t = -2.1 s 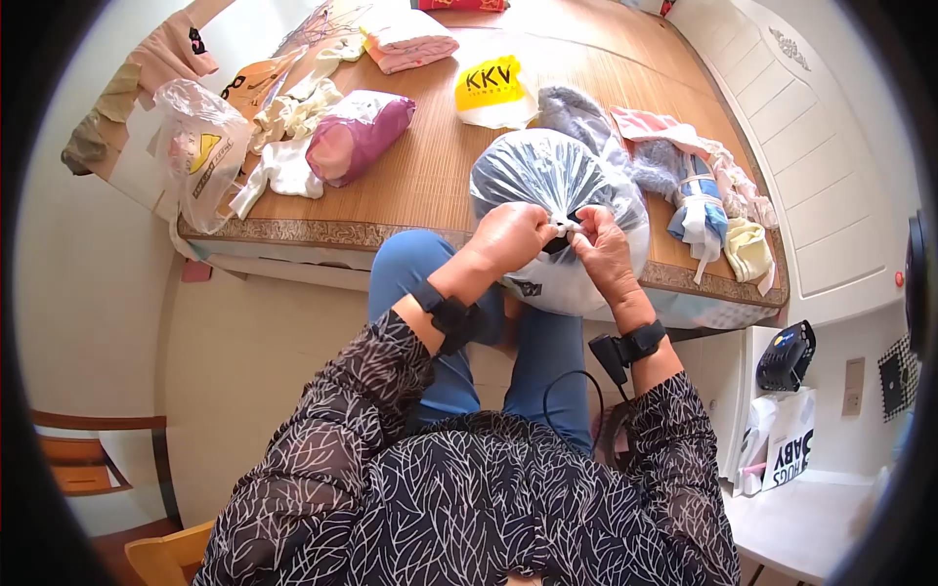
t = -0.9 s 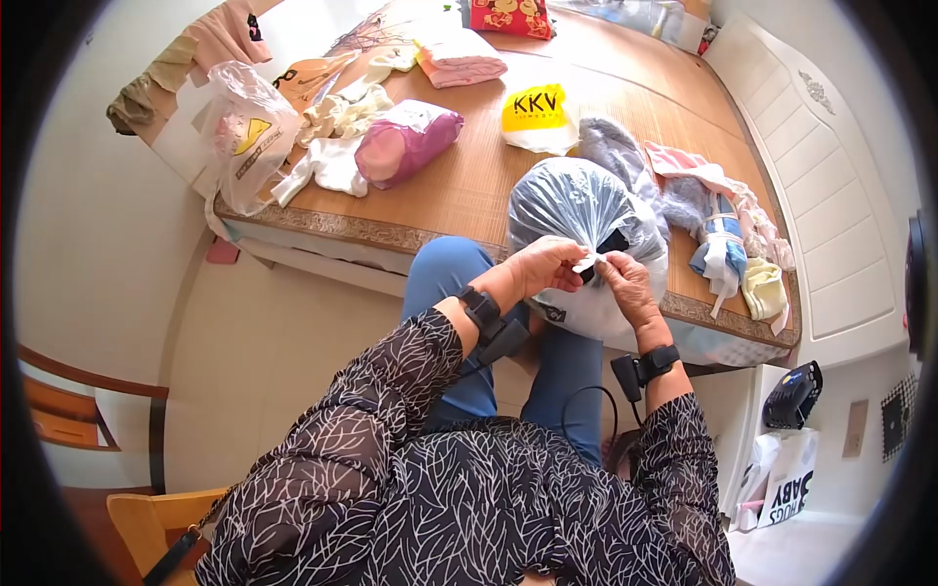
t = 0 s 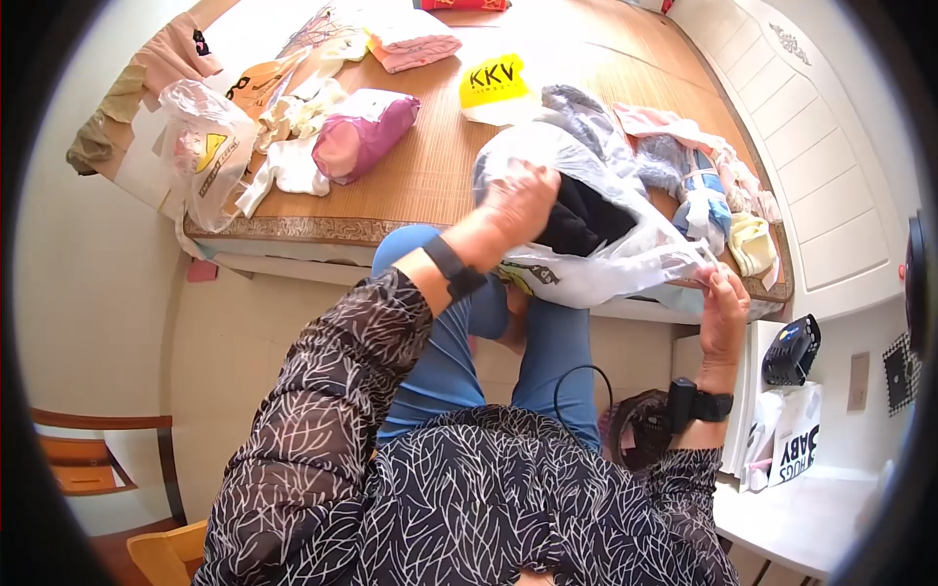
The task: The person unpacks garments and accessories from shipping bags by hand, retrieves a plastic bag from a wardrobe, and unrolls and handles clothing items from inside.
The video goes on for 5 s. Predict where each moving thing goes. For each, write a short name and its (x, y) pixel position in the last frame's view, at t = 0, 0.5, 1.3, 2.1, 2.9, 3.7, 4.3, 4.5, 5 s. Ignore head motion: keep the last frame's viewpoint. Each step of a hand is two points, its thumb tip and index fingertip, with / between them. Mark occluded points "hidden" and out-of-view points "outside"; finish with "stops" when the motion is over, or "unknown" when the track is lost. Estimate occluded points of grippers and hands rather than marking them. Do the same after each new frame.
large translucent plastic bag: (583, 220) (591, 218) (569, 228) (580, 231) (574, 235) (570, 227) (500, 238) stops
black underwear with blue lining: hidden hidden hidden (561, 279) (544, 278) (616, 266) (628, 237) (578, 268) (566, 210)
white garment with green print: (564, 278) (564, 278) (568, 289) (578, 322) (573, 333) (561, 314) (533, 314) stops
left hand: (533, 196)/(537, 184) (537, 139)/(554, 111) (507, 275)/(519, 263) (518, 343)/(552, 321) (526, 354)/(533, 346) (512, 312)/(535, 302) (599, 253)/(607, 251) (556, 192)/(571, 207) (510, 209)/(519, 184)
right hand: (717, 275)/(707, 268) (678, 251)/(671, 231) (601, 326)/(611, 313) (608, 325)/(605, 321) (571, 290)/(567, 278) (669, 232)/(653, 224) (677, 192)/(652, 193) (674, 184)/(655, 189) (623, 113)/(607, 123)

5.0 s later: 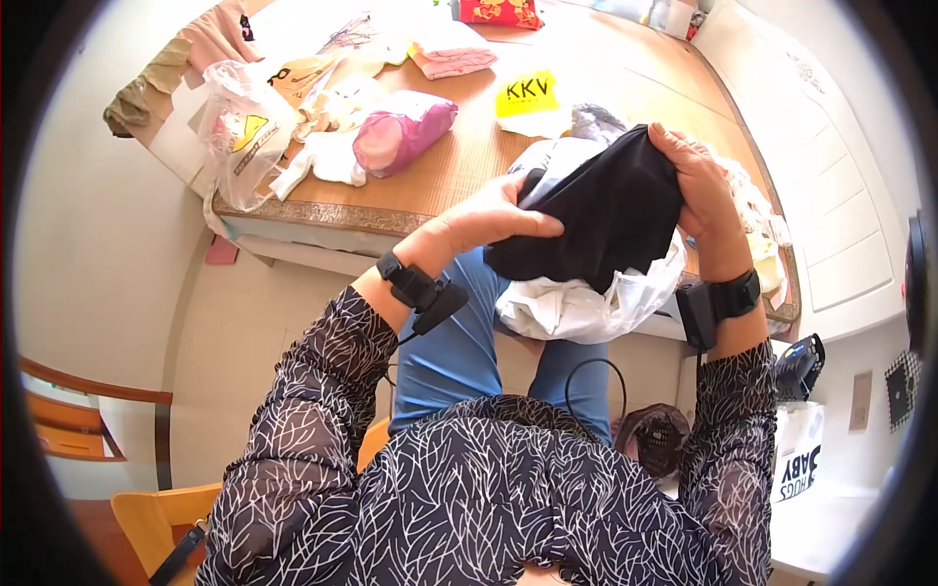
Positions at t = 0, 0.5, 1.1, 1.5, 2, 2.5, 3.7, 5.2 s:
large translucent plastic bag: (564, 164) (564, 164) (564, 164) (564, 164) (564, 164) (564, 164) (589, 232) (606, 236)
black underwear with blue lining: (601, 212) (571, 164) (498, 123) (439, 124) (485, 139) (440, 118) (474, 160) (474, 160)
white garment with green print: (572, 311) (572, 311) (572, 311) (572, 311) (572, 311) (572, 311) (560, 309) (758, 287)
left hand: (553, 206)/(559, 185) (511, 134)/(517, 119) (408, 80)/(428, 66) (474, 67)/(516, 57) (393, 76)/(398, 61) (360, 47)/(361, 46) (527, 258)/(514, 227) (511, 265)/(516, 250)
right hand: (658, 127)/(643, 135) (577, 81)/(563, 83) (597, 98)/(588, 104) (501, 101)/(480, 77) (549, 102)/(541, 95) (557, 72)/(552, 64) (615, 334)/(607, 310) (789, 299)/(781, 280)

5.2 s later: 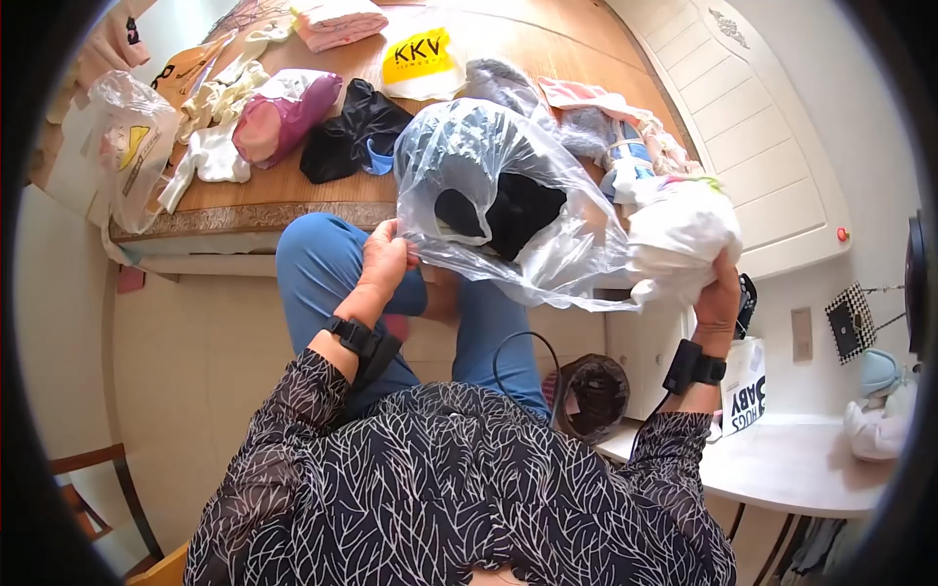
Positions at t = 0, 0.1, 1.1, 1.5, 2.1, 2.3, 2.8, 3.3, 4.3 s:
large translucent plastic bag: (506, 198) (510, 198) (485, 188) (469, 169) (501, 191) (501, 195) (511, 171) (487, 188) (503, 200)
white garment with green print: (682, 237) (702, 238) (588, 144) stops
black garment with white logo: (506, 209) (506, 209) (474, 171) (479, 170) (478, 184) (478, 184) (477, 177) (484, 187) (484, 187)
left hand: (406, 241)/(410, 224) (405, 234)/(398, 206) (425, 96)/(442, 80) (416, 76)/(431, 62) (444, 91)/(467, 81) (443, 92)/(466, 79) (452, 73)/(480, 48) (442, 73)/(472, 54) (509, 76)/(534, 44)
right hand: (719, 249)/(707, 228) (733, 247)/(720, 223) (524, 158)/(528, 149) (516, 156)/(518, 143) (560, 122)/(559, 113) (534, 152)/(532, 134) (479, 173)/(497, 142) (537, 159)/(543, 147) (547, 154)/(541, 159)

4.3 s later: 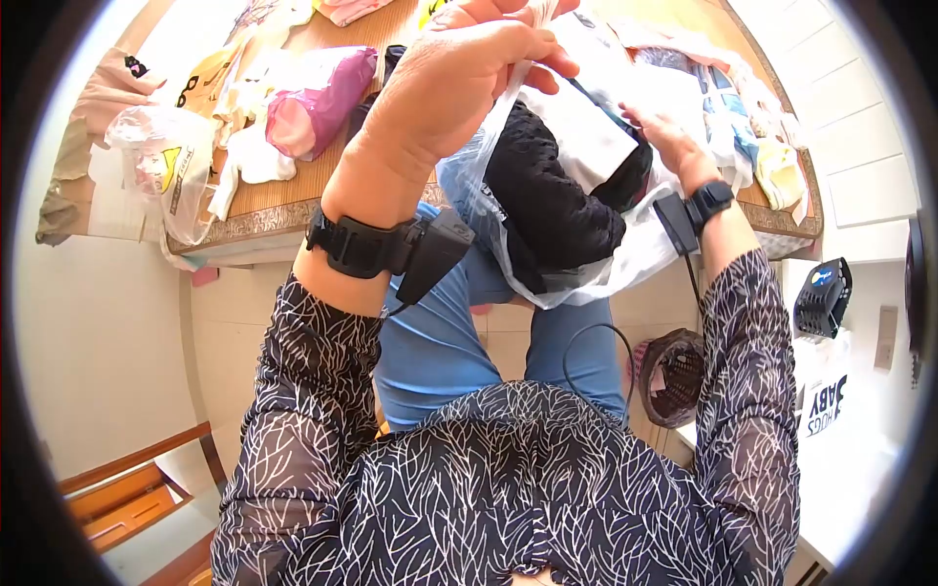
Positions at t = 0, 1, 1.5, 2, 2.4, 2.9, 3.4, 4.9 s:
black garment with white logo: (545, 202) (534, 232) (529, 243) (536, 251) (546, 231) (535, 231) (528, 239) (522, 251)
dark green garment: (627, 173) (600, 165) (585, 174) (590, 186) (577, 173) (597, 168) (670, 140) (705, 76)
left hand: (542, 29)/outside (559, 162)/(562, 159) (524, 202)/(563, 190) (520, 214)/(550, 207) (508, 201)/(556, 154) (533, 175)/(531, 166) (552, 206)/(544, 187) (538, 229)/(531, 204)
right hand: (625, 109)/(619, 114) (643, 131)/(627, 122) (595, 203)/(577, 168) (610, 140)/(604, 146) (576, 199)/(563, 163) (625, 158)/(613, 151) (762, 135)/(744, 107) (540, 177)/(528, 162)

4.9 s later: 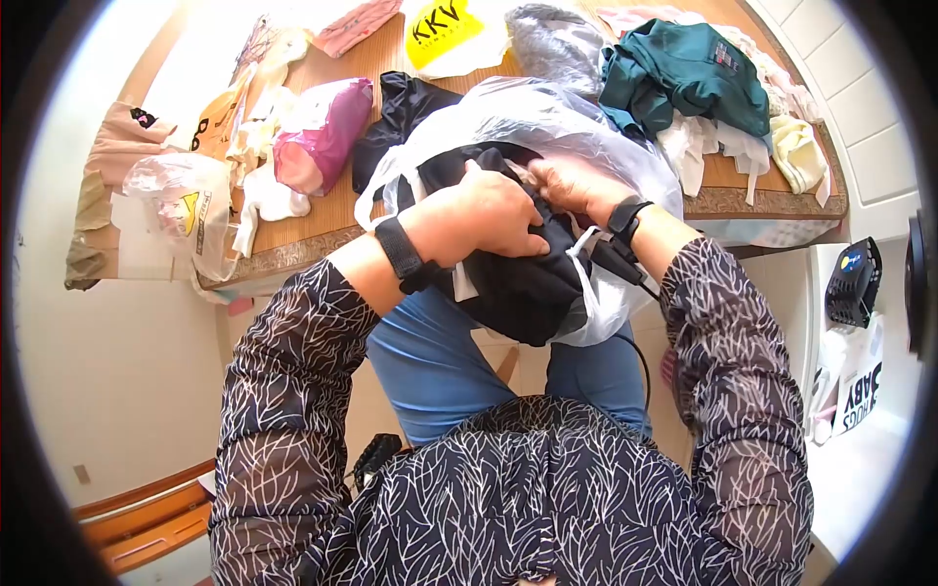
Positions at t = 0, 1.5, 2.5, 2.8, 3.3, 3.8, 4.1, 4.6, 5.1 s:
black garment with white logo: (520, 278) (522, 281) (521, 263) (520, 262) (518, 203) stops
beige bundled garment: (531, 179) (600, 179) (570, 185) stops
black leggings: hidden hidden hidden hidden (556, 190) (582, 110) (583, 51) (374, 213) (474, 341)
left hand: (540, 251)/(534, 224) (543, 249)/(530, 227) (526, 204)/(504, 187) (526, 198)/(505, 187) (527, 166)/(526, 146) (507, 107)/(516, 83) (483, 22)/(510, 23) (277, 321)/(297, 218) (371, 368)/(385, 350)
right hand: (544, 192)/(531, 177) (635, 165)/(618, 152) (512, 122)/(507, 113) (548, 119)/(541, 107) (605, 222)/(600, 204) (669, 90)/(641, 82) (728, 59)/(698, 41) (691, 22)/outside (641, 286)/(626, 259)

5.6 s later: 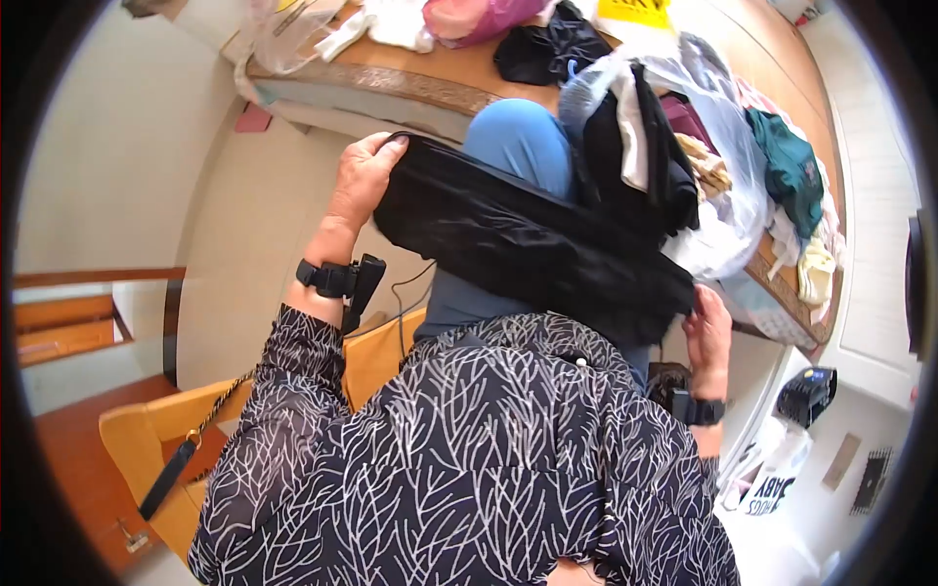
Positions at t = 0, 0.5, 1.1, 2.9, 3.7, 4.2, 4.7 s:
black leggings: (531, 242) (518, 230) (651, 269) outside (500, 26) (320, 17) (628, 37)
left hand: (398, 136)/(404, 139) (383, 112)/(408, 119) (685, 125)/(689, 104) unknown
right hand: (705, 293)/(697, 286) (653, 311)/(658, 319) (821, 238)/(809, 206) unknown

